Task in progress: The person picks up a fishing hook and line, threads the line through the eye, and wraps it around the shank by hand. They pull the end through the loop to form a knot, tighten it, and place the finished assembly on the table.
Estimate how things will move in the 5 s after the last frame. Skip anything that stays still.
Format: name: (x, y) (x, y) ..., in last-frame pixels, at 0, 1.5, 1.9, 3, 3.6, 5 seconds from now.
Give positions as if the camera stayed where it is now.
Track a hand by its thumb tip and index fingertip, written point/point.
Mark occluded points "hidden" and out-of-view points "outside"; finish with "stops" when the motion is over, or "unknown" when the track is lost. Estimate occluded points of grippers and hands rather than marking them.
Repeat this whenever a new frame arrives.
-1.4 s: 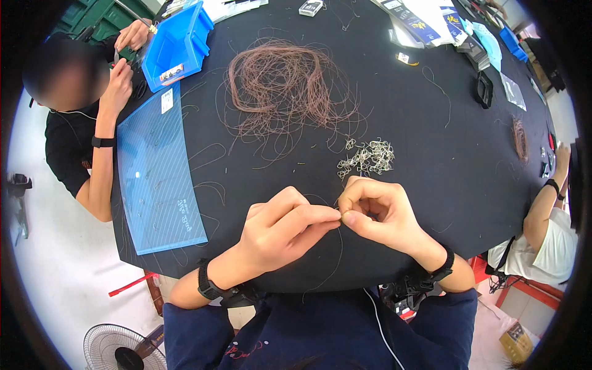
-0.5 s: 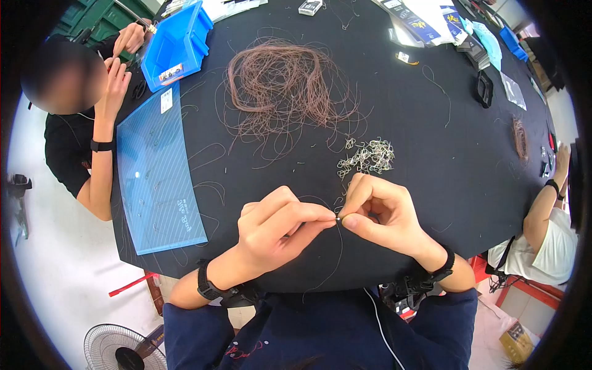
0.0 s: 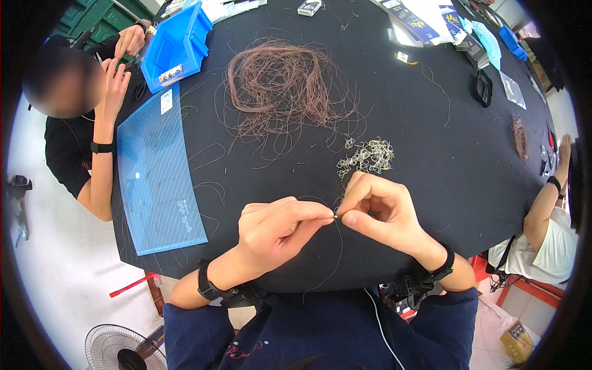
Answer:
small metal fishing hook: (336, 216) (333, 221) (337, 224) (347, 231) hidden (337, 236)
thin brown fishing line: (339, 254) (375, 192) (386, 219) (348, 218) (349, 214) (337, 221)
left hand: (325, 215)/(326, 211) (325, 223)/(325, 214) (334, 280)/(332, 274) (333, 231)/(336, 225) (334, 225)/(337, 220) (327, 236)/(324, 234)
right hand: (345, 216)/(340, 209) (478, 140)/(455, 154) (422, 149)/(404, 137) (411, 208)/(349, 137) (398, 217)/(339, 150) (341, 213)/(342, 212)

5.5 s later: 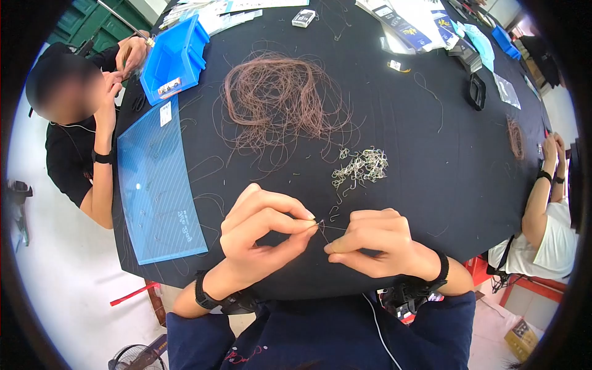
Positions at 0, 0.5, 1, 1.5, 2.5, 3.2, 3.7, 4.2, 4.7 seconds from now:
small metal fishing hook: (320, 223) (327, 232) (322, 233) (332, 237) (333, 238) (327, 238) (347, 253) (328, 225) (341, 255)
thin brown fishing line: (331, 229) (343, 231) (325, 236) (344, 223) (335, 250) (331, 237) (338, 227) (327, 244) (340, 250)
left hand: (307, 226)/(307, 225) (317, 237)/(316, 237) (315, 237)/(315, 235) (323, 238)/(321, 238) (324, 240)/(322, 241) (319, 238)/(317, 238) (334, 251)/(334, 253) (316, 226)/(312, 230) (330, 251)/(327, 255)
right hand: (331, 256)/(334, 248) (351, 231)/(356, 222) (328, 249)/(327, 246) (345, 250)/(346, 245) (341, 269)/(344, 265) (332, 259)/(329, 255) (349, 234)/(350, 231) (333, 262)/(334, 261) (330, 237)/(329, 236)

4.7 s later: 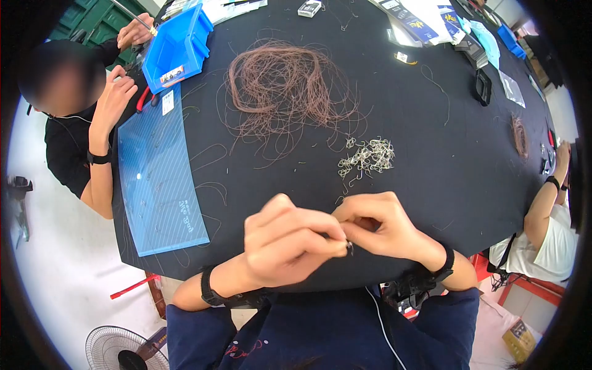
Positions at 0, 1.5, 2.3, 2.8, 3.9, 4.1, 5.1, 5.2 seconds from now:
small metal fishing hook: (349, 246) (353, 242) (332, 214) (359, 251) hidden hidden (350, 263) (358, 276)
thin brown fishing line: (348, 240) (353, 227) (335, 234) (350, 226) (304, 201) (298, 191) (369, 206) (371, 210)
left hand: (338, 242)/(335, 245) (338, 235)/(331, 238) (315, 211)/(312, 219) (347, 250)/(346, 251) (266, 161)/(278, 158) (240, 149)/(256, 138) (348, 266)/(344, 259) (349, 277)/(347, 272)
right hand: (337, 227)/(336, 226) (359, 231)/(358, 228) (342, 256)/(339, 252) (349, 211)/(347, 211) (327, 232)/(330, 231) (329, 226)/(326, 210) (390, 169)/(370, 154) (387, 173)/(365, 162)

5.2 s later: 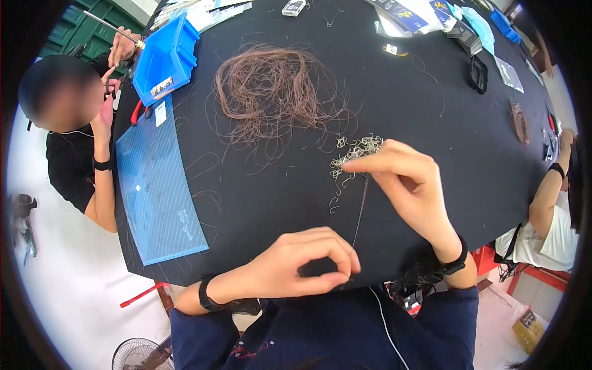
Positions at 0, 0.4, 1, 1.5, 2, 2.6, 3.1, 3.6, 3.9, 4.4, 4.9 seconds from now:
small metal fishing hook: (351, 279) (342, 266) (327, 241) (287, 214) (245, 183) (233, 188) (223, 193) (325, 268) (334, 271) (331, 254) (329, 228)
thin brown fishing line: (361, 213) (383, 248) hidden hidden (304, 181) (291, 95) (283, 185) (308, 221) (322, 239) (340, 263) (324, 253)
small metal fishing hook: hidden hidden hidden hidden (377, 182) hidden hidden (342, 259) (339, 275) hidden hidden
left hand: (341, 281)/(339, 276) (347, 312)/(347, 311) (317, 237)/(317, 231) (323, 235)/(321, 229) (239, 184)/(230, 182) (90, 174)/(97, 160) (212, 183)/(204, 187) (317, 270)/(314, 260) (328, 271)/(328, 260) (326, 251)/(327, 243) (323, 237)/(319, 234)
right hand: (376, 173)/(352, 163) (385, 170)/(372, 153) (328, 242)/(325, 232) (336, 235)/(335, 232) (390, 178)/(390, 173) (497, 109)/(496, 105) (465, 152)/(469, 143) (344, 252)/(341, 245) (332, 257)/(333, 255) (330, 247)/(330, 237) (330, 229)/(336, 220)

